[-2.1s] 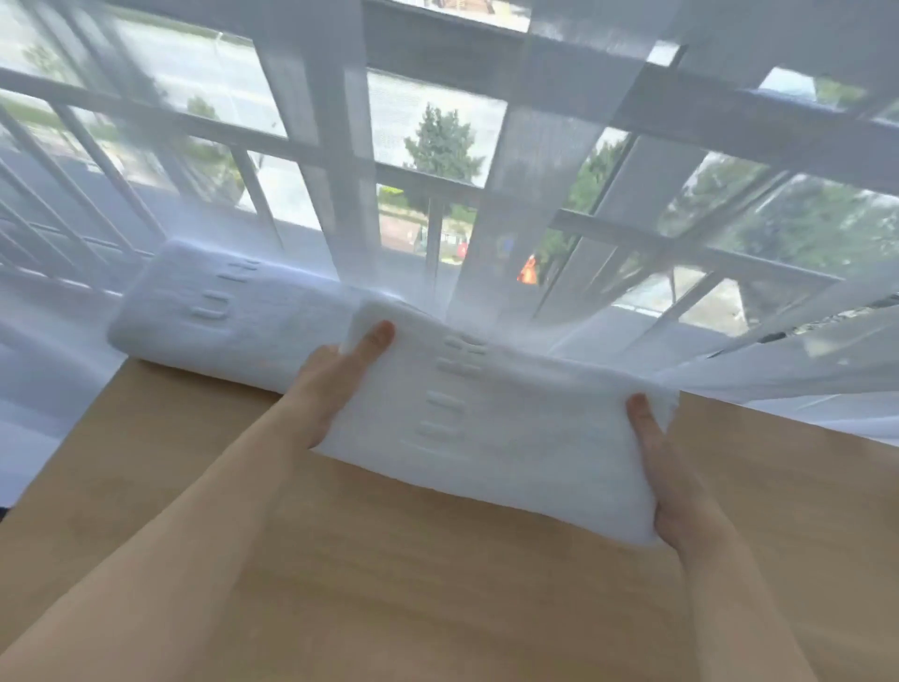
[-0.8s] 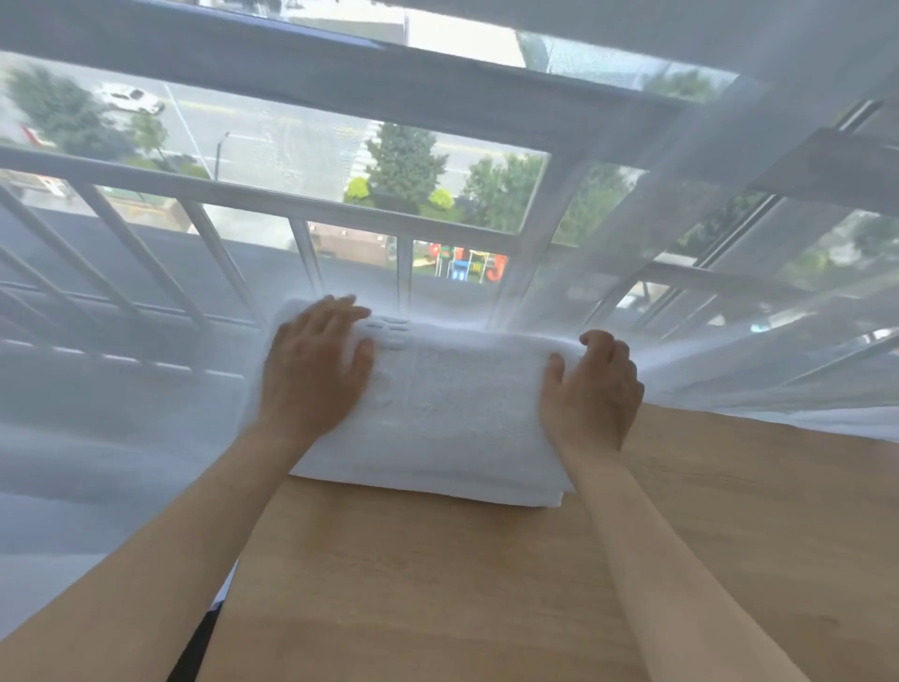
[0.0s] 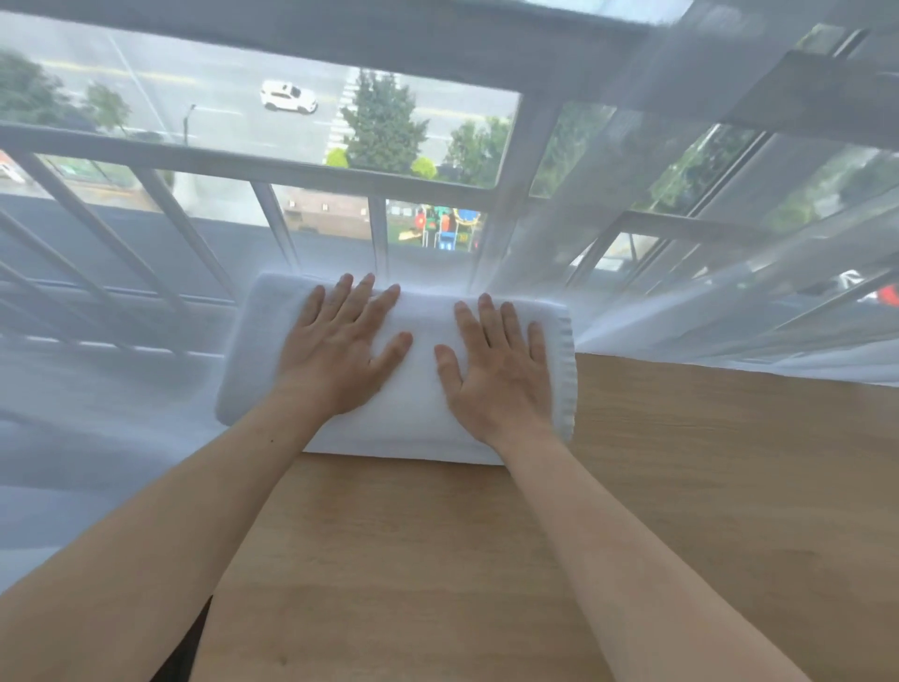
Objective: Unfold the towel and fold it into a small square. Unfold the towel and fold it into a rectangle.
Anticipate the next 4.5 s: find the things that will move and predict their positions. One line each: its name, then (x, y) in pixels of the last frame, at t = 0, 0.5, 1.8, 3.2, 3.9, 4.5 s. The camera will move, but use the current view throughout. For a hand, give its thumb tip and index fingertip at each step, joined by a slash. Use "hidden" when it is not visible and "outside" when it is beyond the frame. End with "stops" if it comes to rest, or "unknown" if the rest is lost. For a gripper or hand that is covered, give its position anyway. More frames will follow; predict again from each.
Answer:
left hand: (405, 331)/(391, 282) (449, 345)/(436, 298) outside outside outside outside
right hand: (445, 346)/(464, 301) (477, 361)/(486, 318) outside outside outside outside

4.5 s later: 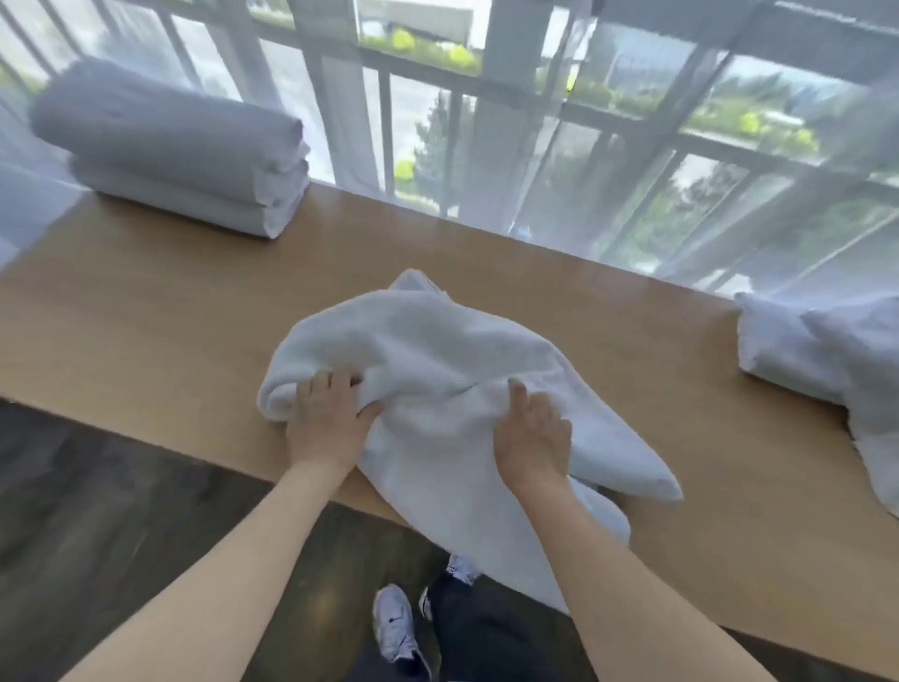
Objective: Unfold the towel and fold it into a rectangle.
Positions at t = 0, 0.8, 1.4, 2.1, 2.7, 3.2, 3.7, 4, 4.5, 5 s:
plain white bath towel: (457, 408) (447, 320) (339, 249) (375, 280) (362, 268) (368, 282) (362, 281) (377, 294) (352, 279) (341, 277)
left hand: (381, 394)/(354, 380) (338, 258)/(353, 304) (303, 212)/(363, 269) (278, 253)/(278, 262) (280, 259)/(317, 304) (247, 318)/(271, 330) (311, 234)/(332, 254) (290, 258)/(289, 263) (241, 323)/(261, 341) (220, 356)/(231, 342)
right hand: (511, 415)/(515, 380) (430, 305)/(470, 303) (322, 268)/(365, 248) (384, 339)/(417, 316) (354, 320)/(389, 314) (342, 333)/(384, 320) (330, 347)/(371, 324) (334, 349)/(372, 328) (307, 339)/(345, 317) (306, 340)/(345, 316)

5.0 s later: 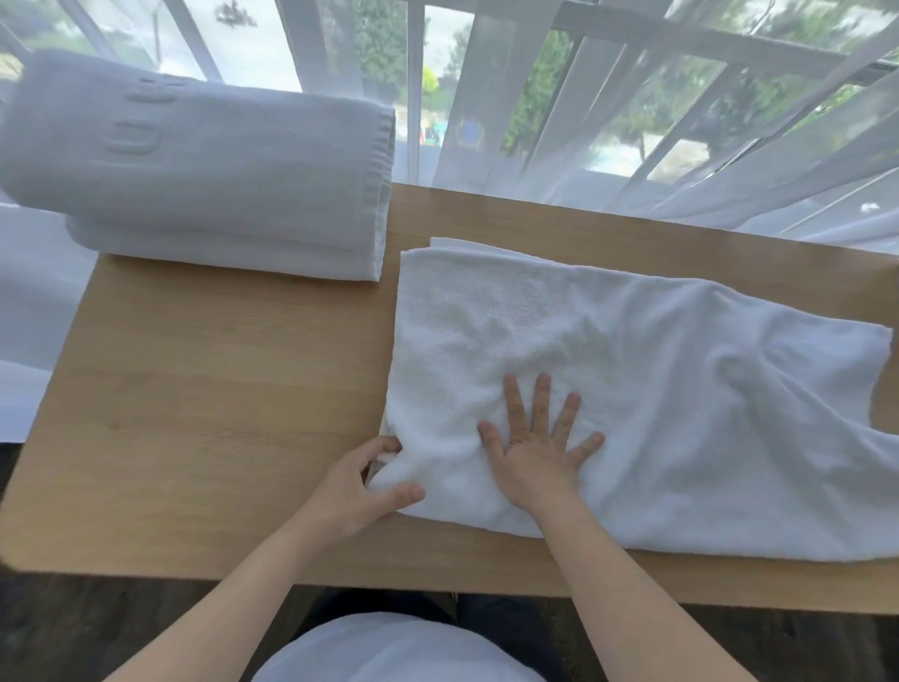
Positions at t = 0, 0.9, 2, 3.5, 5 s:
plain white bath towel: (639, 408) (649, 424) (638, 404) (646, 410) (680, 382)
left hand: (426, 489)/(417, 457) (443, 498)/(430, 476) (460, 283)/(416, 263) (796, 413)/(775, 361) (836, 383)/(825, 341)
right hand: (484, 420)/(515, 377) (484, 428)/(512, 380) (489, 430)/(516, 386) (843, 452)/(845, 433) (882, 358)/(886, 361)

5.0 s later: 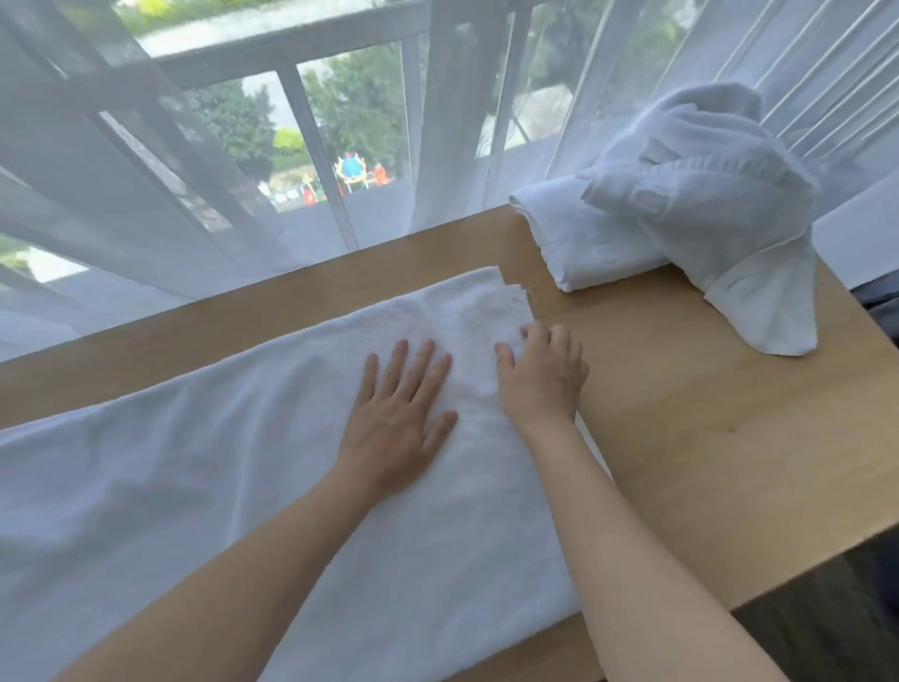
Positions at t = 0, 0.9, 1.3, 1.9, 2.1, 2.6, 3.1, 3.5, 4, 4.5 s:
plain white bath towel: (211, 527) (169, 582) (191, 562) (193, 547) (193, 547) (249, 535) (238, 534) (235, 530) (269, 526) (257, 527)
left hand: (448, 407)/(438, 351) (363, 508)/(333, 451) (361, 504)/(332, 445) (360, 507)/(332, 448) (360, 507)/(332, 448) (237, 563)/(249, 497) (168, 461)/(174, 403) (200, 554)/(204, 490) (16, 551)/outside (73, 641)/(64, 573)
right hand: (506, 342)/(525, 336) (472, 317)/(487, 279) (501, 364)/(520, 322) (554, 461)/(603, 428) (475, 517)/(492, 458) (261, 569)/(286, 508) (248, 577)/(283, 507) (254, 574)/(285, 506) (254, 578)/(280, 508) (247, 581)/(280, 508)

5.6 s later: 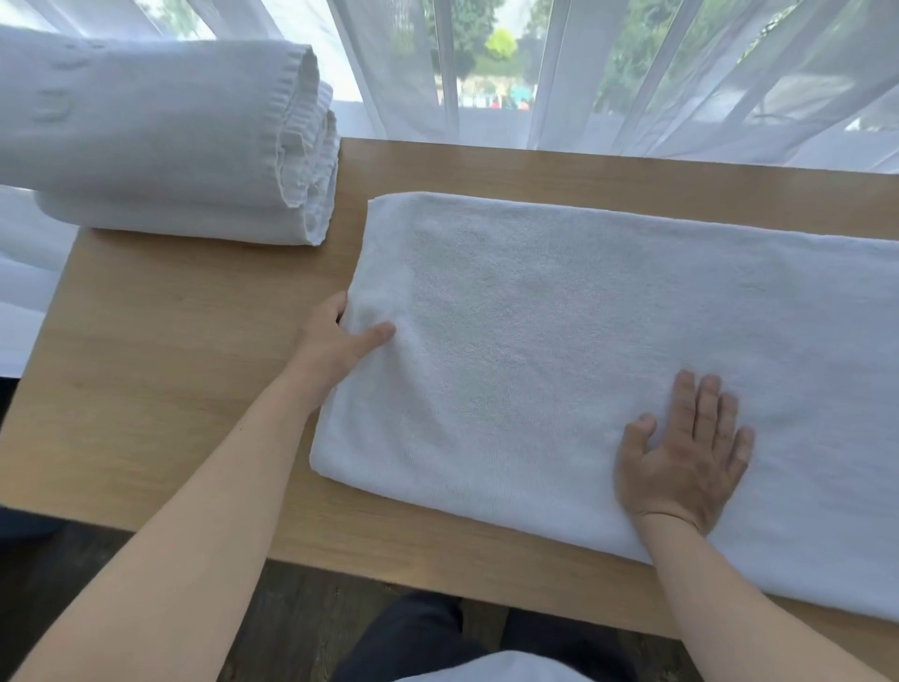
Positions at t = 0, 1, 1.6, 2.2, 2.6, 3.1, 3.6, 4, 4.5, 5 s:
plain white bath towel: (671, 394) (674, 392) (673, 388) (673, 386) (682, 375) (684, 377) (679, 383) (678, 385) (680, 386) (671, 388)
left hand: (396, 321)/(377, 300) (389, 294)/(406, 300) (407, 357)/(413, 350) (398, 262)/(400, 258) (446, 192)/(430, 212) (399, 187)/(388, 200) (383, 355)/(380, 368) (343, 402)/(317, 430) (333, 422)/(330, 428) (341, 428)/(323, 445)

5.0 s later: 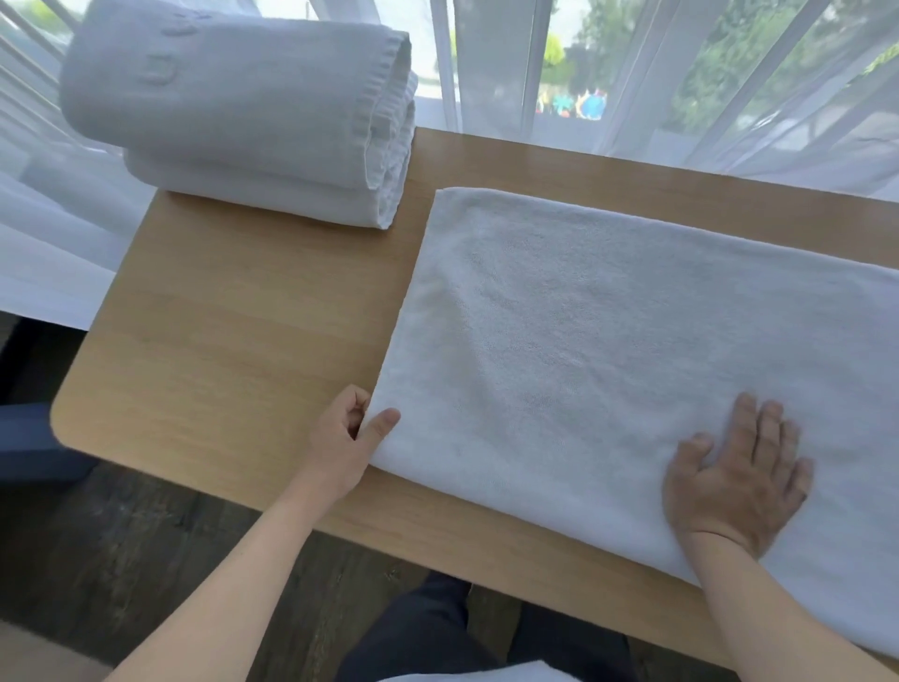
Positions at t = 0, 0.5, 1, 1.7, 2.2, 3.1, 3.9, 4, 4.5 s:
plain white bath towel: (737, 408) (742, 408) (742, 407) (742, 408) (742, 408) (756, 413) (750, 415) (750, 416) (717, 410)
left hand: (397, 409)/(375, 423) (410, 397)/(401, 371) (460, 294)/(462, 252) (569, 281)/(564, 232) (470, 320)/(462, 273) (468, 316)/(436, 305) (451, 294)/(445, 293) (449, 294)/(415, 276) (684, 421)/(652, 352)
right hand: (710, 441)/(760, 403) (707, 441)/(758, 402) (709, 442)/(758, 402) (710, 439)/(757, 402) (708, 440)/(756, 402) (708, 441)/(757, 402) (708, 442)/(754, 403) (707, 442)/(752, 403) (773, 461)/(775, 416)

